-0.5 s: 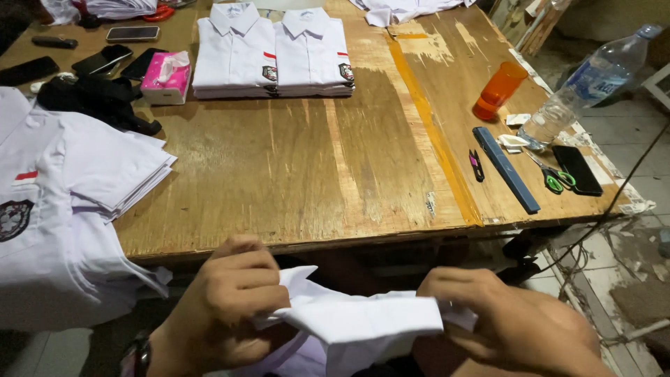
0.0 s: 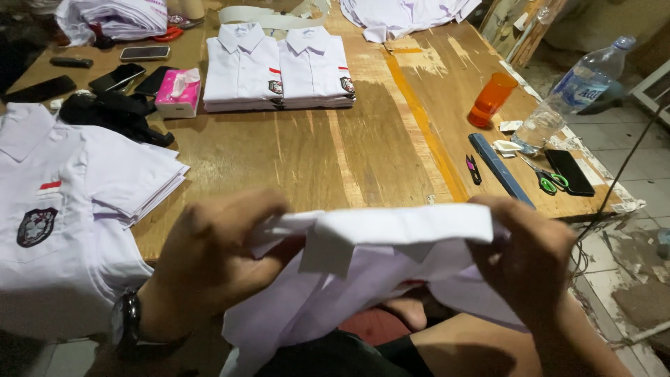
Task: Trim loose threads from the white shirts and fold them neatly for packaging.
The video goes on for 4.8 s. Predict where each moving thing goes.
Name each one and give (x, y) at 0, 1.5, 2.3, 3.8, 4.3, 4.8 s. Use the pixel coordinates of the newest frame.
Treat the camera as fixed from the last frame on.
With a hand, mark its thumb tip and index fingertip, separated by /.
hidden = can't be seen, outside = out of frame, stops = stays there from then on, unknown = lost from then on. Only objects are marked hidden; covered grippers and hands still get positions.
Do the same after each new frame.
white short-sleeved shirt with badge: (356, 270) (313, 199) (315, 217) (317, 195) stops
left hand: (301, 242)/(281, 229) (238, 274)/(211, 276) (255, 289)/(236, 286) (277, 222)/(265, 199) (337, 224)/(334, 180) (337, 224)/(332, 181)
right hand: (470, 217)/(471, 206) (386, 239)/(403, 231) (402, 256)/(422, 242) (359, 333)/(371, 335) (340, 212)/(337, 205) (341, 213)/(342, 211)

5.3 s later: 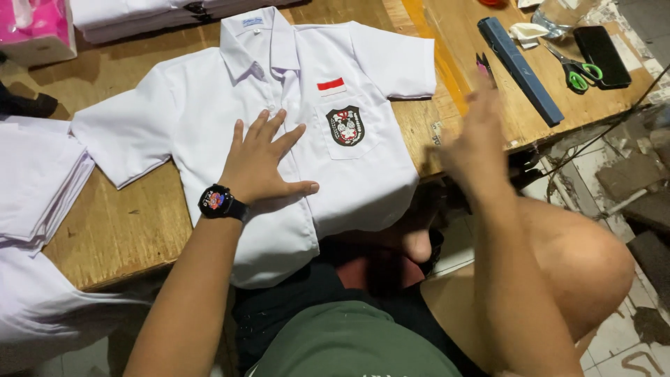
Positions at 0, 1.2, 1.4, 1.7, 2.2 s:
black and pink thread snips: (485, 69) (485, 69) (482, 63) (464, 86) (354, 143)
left hand: (322, 187)/(303, 126) (333, 161)/(325, 146) (321, 152)/(321, 148) (319, 137)/(317, 145) (319, 136)/(319, 138)
right hand: (444, 142)/(464, 80) (460, 102)/(491, 82) (468, 76)/(494, 64) (460, 92)/(474, 97) (356, 150)/(348, 132)

